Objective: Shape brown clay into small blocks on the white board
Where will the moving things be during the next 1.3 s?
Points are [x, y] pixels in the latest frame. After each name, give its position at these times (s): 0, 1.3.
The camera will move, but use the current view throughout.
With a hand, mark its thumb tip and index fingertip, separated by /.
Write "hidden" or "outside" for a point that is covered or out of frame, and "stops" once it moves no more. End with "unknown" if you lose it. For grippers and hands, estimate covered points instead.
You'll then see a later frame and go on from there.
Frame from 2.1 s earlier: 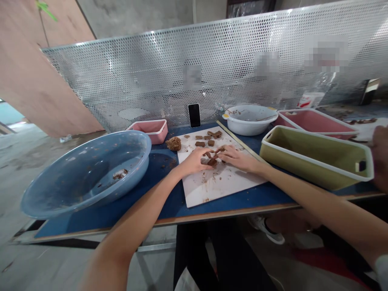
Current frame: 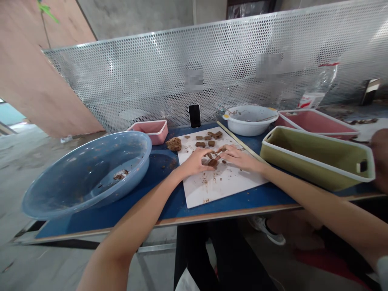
right hand: [220, 155]/[216, 158] [277, 132]/[271, 143]

